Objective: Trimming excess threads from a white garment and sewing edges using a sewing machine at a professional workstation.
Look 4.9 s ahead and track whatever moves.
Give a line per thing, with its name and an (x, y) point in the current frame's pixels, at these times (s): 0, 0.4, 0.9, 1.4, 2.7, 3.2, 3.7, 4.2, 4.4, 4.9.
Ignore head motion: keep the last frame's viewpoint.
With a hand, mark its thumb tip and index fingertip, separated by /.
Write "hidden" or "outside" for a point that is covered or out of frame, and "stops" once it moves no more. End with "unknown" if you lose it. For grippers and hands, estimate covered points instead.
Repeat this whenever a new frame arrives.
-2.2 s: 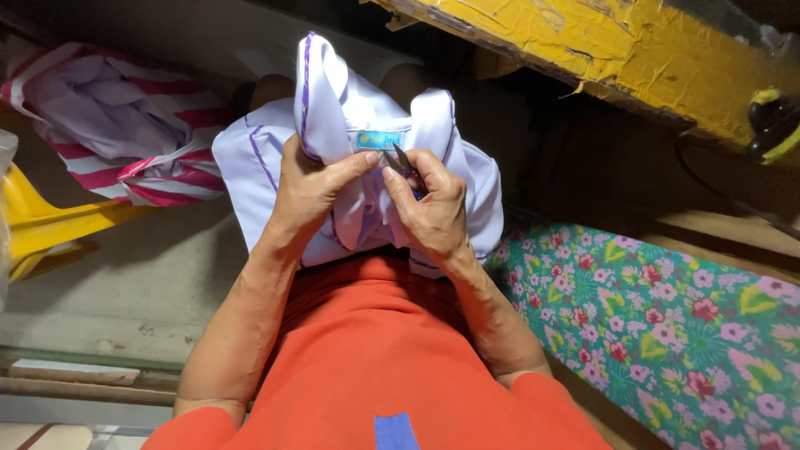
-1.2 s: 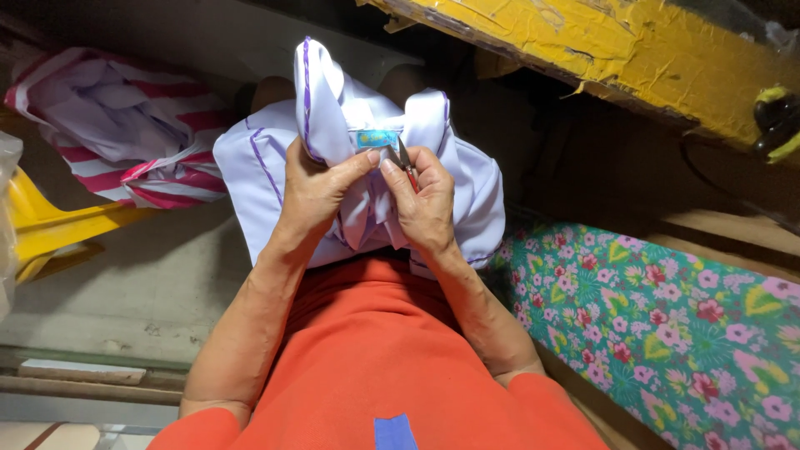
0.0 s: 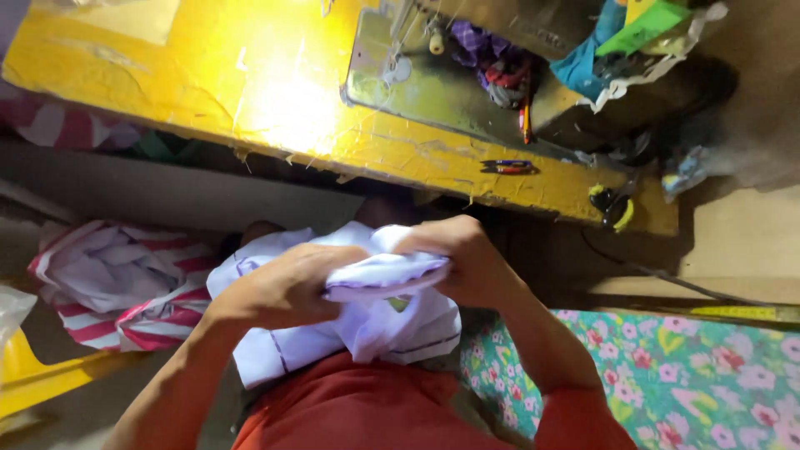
white shirt with purple trim: (350, 297) (351, 250) (341, 191) (346, 178) (350, 129) (341, 125) (304, 123) (299, 88) (293, 95) (298, 88)
left hand: (340, 309)/(372, 277) (332, 139)/(319, 118) (364, 87)/(368, 52) (389, 83)/(383, 80) (382, 36)/(392, 10) (240, 163)/(226, 203) (220, 93)/(230, 85) (299, 66)/(309, 52) (376, 93)/(383, 53) (385, 65)/(385, 22)
right hand: (397, 281)/(397, 260) (458, 180)/(464, 184) (390, 130)/(398, 89) (398, 127)/(397, 83) (408, 57)/(411, 65) (399, 112)/(406, 75) (390, 121)/(396, 76) (390, 128)/(391, 81) (418, 112)/(398, 81) (391, 104)/(413, 56)

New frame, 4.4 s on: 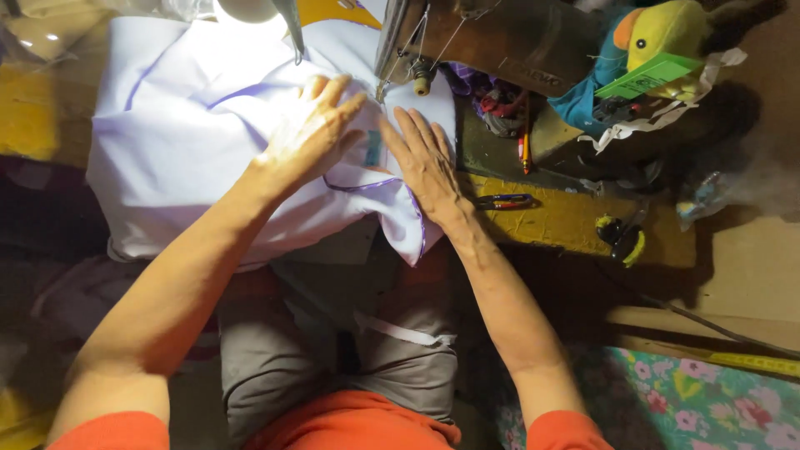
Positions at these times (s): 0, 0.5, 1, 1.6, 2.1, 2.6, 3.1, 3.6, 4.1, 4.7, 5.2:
white shirt with purple trim: (269, 144) (276, 134) (272, 122) (271, 133) (268, 132) (269, 131) (270, 129) (280, 130) (281, 130) (304, 141) (292, 147)
left hand: (358, 136)/(363, 97) (367, 105)/(368, 59) (345, 189)/(332, 180) (370, 113)/(360, 130) (365, 121)/(365, 88) (365, 111)/(368, 78) (358, 111)/(363, 95) (352, 142)/(377, 125) (353, 136)/(380, 120) (363, 140)/(387, 120) (355, 143)/(369, 132)
right hand: (404, 153)/(381, 123) (376, 144)/(398, 93) (364, 223)/(365, 171) (375, 122)/(380, 101) (381, 137)/(387, 96) (382, 127)/(390, 86) (382, 129)/(390, 87) (543, 159)/(549, 150) (567, 173)/(608, 152) (615, 201)/(632, 186) (646, 265)/(646, 259)

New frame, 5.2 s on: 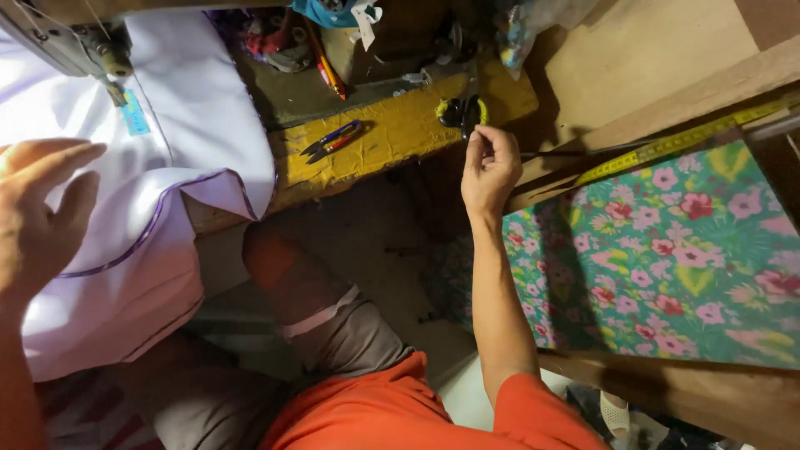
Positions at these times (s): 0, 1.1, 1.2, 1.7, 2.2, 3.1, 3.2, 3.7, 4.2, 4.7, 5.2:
red and blue thread snips: (332, 141) (422, 124) (437, 112) (385, 97) (357, 94) hidden hidden hidden hidden (344, 126) (344, 126)
white label ribbon strip: (366, 21) outside outside outside (361, 1) outside stops
small white size tag: hidden hidden hidden hidden hidden (294, 166) (293, 174) (246, 146) (260, 165) (249, 185) (237, 207)
left hand: (94, 174)/(104, 152) (366, 55)/(365, 65) (359, 65)/(357, 78) (336, 101)/(341, 105) (329, 109)/(329, 122) (291, 176)/(293, 177) (291, 185)/(291, 186) (248, 155)/(243, 153) (234, 181)/(219, 177) (246, 198)/(253, 192) (225, 210)/(228, 217)
right hand: (480, 134)/(478, 129) (441, 135)/(430, 127) (442, 126)/(438, 119) (383, 83)/(373, 120) (356, 90)/(357, 125) (297, 154)/(300, 151) (299, 176)/(300, 172) (283, 155)/(275, 152) (265, 158)/(269, 163) (249, 190)/(256, 199) (242, 210)/(243, 204)

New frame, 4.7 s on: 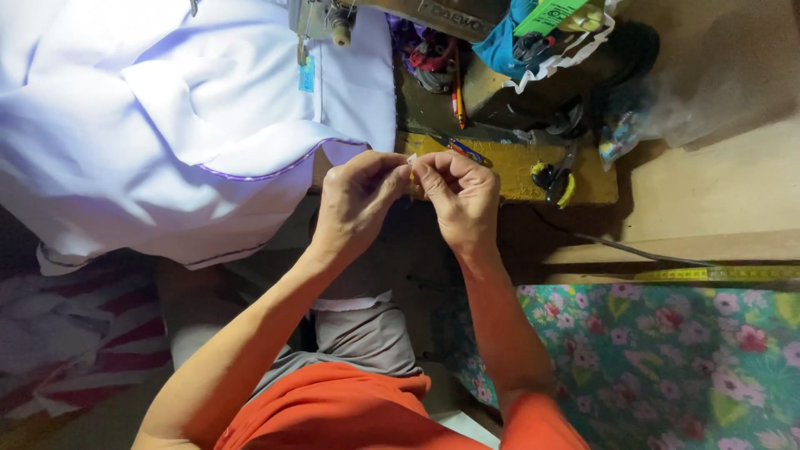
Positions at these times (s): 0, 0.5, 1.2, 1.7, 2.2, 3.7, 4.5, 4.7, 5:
small white size tag: (412, 160) (398, 172) (386, 182) (379, 186) (366, 193) (295, 61) hidden hidden hidden
left hand: (409, 168)/(412, 166) (389, 170)/(388, 177) (381, 187)/(383, 189) (376, 190)/(375, 193) (364, 200)/(361, 203) (287, 61)/(274, 48) (279, 59)/(270, 47) (272, 55)/(263, 36) (278, 53)/(275, 44)
right hand: (410, 164)/(408, 173) (402, 175)/(402, 172) (391, 179)/(393, 184) (385, 184)/(387, 189) (372, 193)/(374, 202) (293, 62)/(309, 73) (311, 60)/(308, 63) (316, 63)/(310, 53) (311, 68)/(287, 56)

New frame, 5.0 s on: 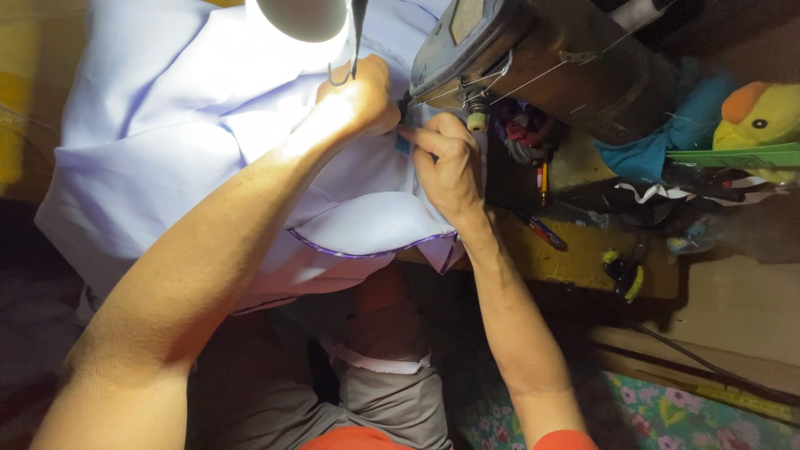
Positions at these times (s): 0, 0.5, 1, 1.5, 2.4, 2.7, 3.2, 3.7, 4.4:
white shirt with purple trim: (250, 156) (258, 155) (252, 145) (247, 143) (245, 138) (253, 134) (263, 132) (271, 129) (266, 133)
left hand: (383, 116)/(377, 102) (389, 123)/(403, 127) (360, 125)/(395, 126) (346, 120)/(389, 126) (366, 119)/(387, 133) (369, 123)/(392, 130) (367, 124)/(399, 119) stops
right hand: (419, 141)/(399, 127) (423, 143)/(411, 144) (413, 142)/(409, 145) (404, 133)/(412, 140) (422, 146)/(416, 133) (425, 153)/(406, 132) (434, 155)/(404, 129) stops

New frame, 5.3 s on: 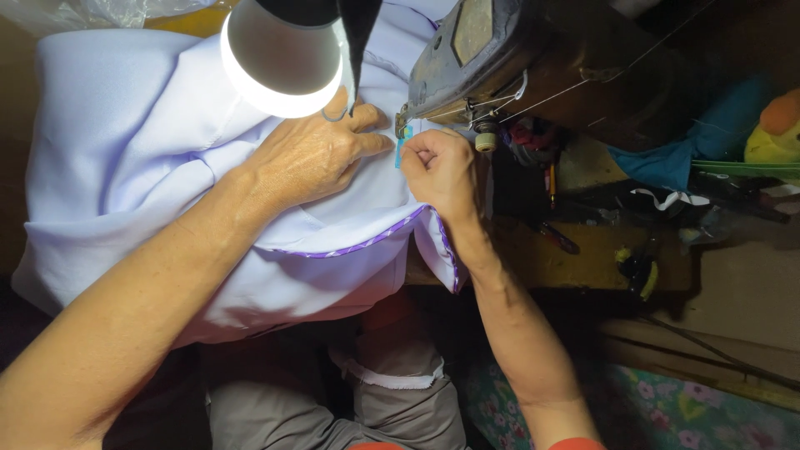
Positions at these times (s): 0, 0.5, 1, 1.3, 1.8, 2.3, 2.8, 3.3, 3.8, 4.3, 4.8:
white shirt with purple trim: (244, 177) (245, 176) (238, 178) (237, 178) (236, 179) (235, 179) (236, 177) (240, 177) (261, 182) (270, 185) (276, 187)
small white size tag: hidden hidden hidden hidden hidden hidden hidden hidden hidden (405, 140) (429, 165)
left hand: (352, 147)/(389, 141) (360, 143)/(385, 154) (358, 133)/(381, 151) (360, 133)/(382, 147) (362, 135)/(383, 146) (361, 144)/(384, 148) (360, 149)/(384, 143) (379, 132)/(393, 131) (378, 138)/(379, 153) (408, 141)/(401, 145) (433, 168)/(424, 169)
right hand: (411, 154)/(410, 160) (407, 150)/(407, 155) (412, 148)/(409, 144) (411, 147)/(406, 144) (409, 148)/(406, 146) (422, 161)/(413, 149) (422, 174)/(401, 148) (431, 180)/(401, 151) (428, 180)/(405, 156) (438, 169)/(434, 152) (429, 167)/(429, 168)

